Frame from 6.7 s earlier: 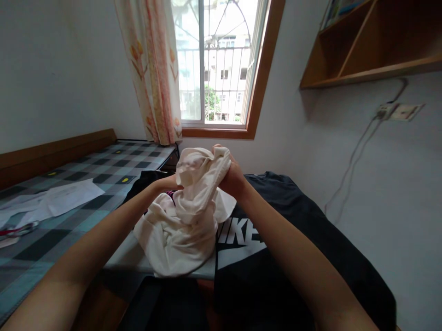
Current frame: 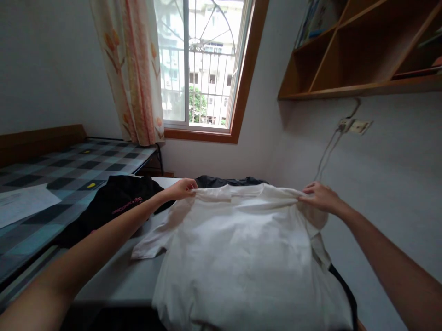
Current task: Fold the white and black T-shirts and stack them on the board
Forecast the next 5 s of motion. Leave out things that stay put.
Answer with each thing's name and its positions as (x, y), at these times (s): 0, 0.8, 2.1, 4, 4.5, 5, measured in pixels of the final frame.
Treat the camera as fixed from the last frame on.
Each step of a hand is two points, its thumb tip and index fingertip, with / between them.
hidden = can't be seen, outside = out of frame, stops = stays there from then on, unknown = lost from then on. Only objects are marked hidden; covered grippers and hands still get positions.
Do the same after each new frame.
white T-shirt: (245, 257) (245, 252) (236, 235) (242, 258) (234, 271) (238, 244)
left hand: (197, 194)/(197, 193) (205, 194)/(202, 194) (187, 218)/(202, 210) (181, 282)/(195, 262) (175, 199)/(177, 191) unknown
right hand: (298, 195)/(300, 196) (308, 202)/(306, 197) (289, 211)/(293, 218) (365, 301)/(360, 295) (263, 210)/(260, 207) (245, 206)/(246, 202)

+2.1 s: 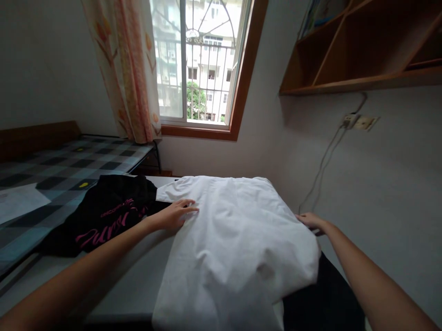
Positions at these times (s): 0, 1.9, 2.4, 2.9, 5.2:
white T-shirt: (235, 244) (241, 271) (236, 273) (236, 253) (240, 285)
left hand: (183, 220)/(199, 211) (173, 294)/(190, 269) (170, 199)/(173, 191) unknown
right hand: (290, 211)/(294, 219) (373, 311)/(368, 304) (263, 211)/(260, 208) (245, 206)/(245, 202) (246, 207)/(245, 203)

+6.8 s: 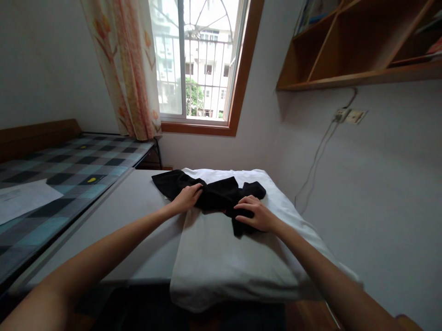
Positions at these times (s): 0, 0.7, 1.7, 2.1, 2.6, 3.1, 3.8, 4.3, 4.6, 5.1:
black T-shirt with pink lettering: (218, 196) (216, 189) (216, 199) (216, 190) (223, 220) (222, 201) (235, 158) (245, 237) (243, 252) (243, 229)
left hand: (202, 191)/(206, 191) (178, 169)/(180, 170) (164, 200)/(174, 194) (168, 184)/(168, 177) (174, 223)/(189, 208) (183, 191)/(185, 191) (188, 146)/(191, 139) unknown
right hand: (238, 216)/(236, 211) (268, 190)/(276, 198) (245, 200)/(244, 185) (275, 172)/(273, 168) (280, 244)/(272, 234) (268, 221)/(264, 214) (284, 148)/(287, 146) (299, 170)/(295, 166) (281, 205)/(282, 204) (331, 169)/(331, 167)

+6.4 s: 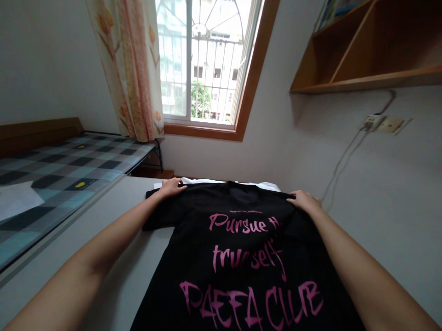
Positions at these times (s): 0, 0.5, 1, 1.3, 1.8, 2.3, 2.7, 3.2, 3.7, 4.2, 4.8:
white T-shirt: (266, 186) (266, 186) (266, 186) (266, 186) (266, 186) (266, 186) (266, 186) (324, 270) (276, 242) (305, 330) (305, 330)
black T-shirt with pink lettering: (245, 257) (244, 252) (241, 239) (238, 243) (240, 247) (239, 249) (238, 258) (213, 263) (178, 251) (177, 265) (176, 277)
left hand: (186, 186)/(183, 185) (186, 181)/(184, 180) (183, 175)/(180, 174) (182, 176)/(176, 178) (162, 185)/(159, 179) (194, 200)/(196, 195) (214, 220)/(214, 206) (192, 217)/(194, 204) (165, 200)/(168, 192) (162, 208)/(165, 205) (159, 210)/(164, 205)
right hand: (287, 200)/(289, 196) (283, 188)/(286, 188) (275, 173)/(276, 173) (266, 185)/(267, 183) (305, 204)/(310, 210) (283, 193)/(287, 189) (259, 227)/(259, 213) (237, 221)/(241, 208) (211, 204)/(216, 197) (255, 233)/(266, 247) (280, 312)/(270, 294)

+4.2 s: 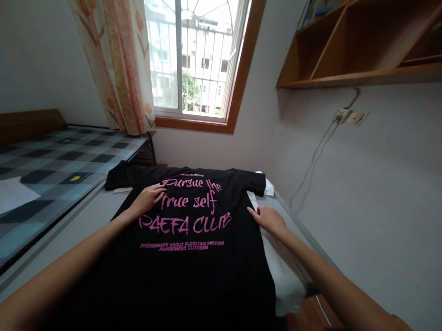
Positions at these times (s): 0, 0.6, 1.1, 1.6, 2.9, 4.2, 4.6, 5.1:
black T-shirt with pink lettering: (183, 239) (185, 245) (199, 246) (198, 244) (190, 243) (189, 241) stops
left hand: (165, 193)/(167, 191) (162, 195)/(166, 192) (166, 199)/(169, 195) (165, 207)/(169, 197) (173, 200)/(173, 192) (173, 202)/(174, 193) (173, 202)/(174, 193) (169, 198)/(169, 189)
right hand: (248, 209)/(257, 219) (267, 254)/(260, 248) (291, 269)/(290, 263) (263, 216)/(262, 215) (264, 192)/(260, 189) (265, 182)/(268, 181) (226, 187)/(231, 180) (233, 189)/(235, 181)

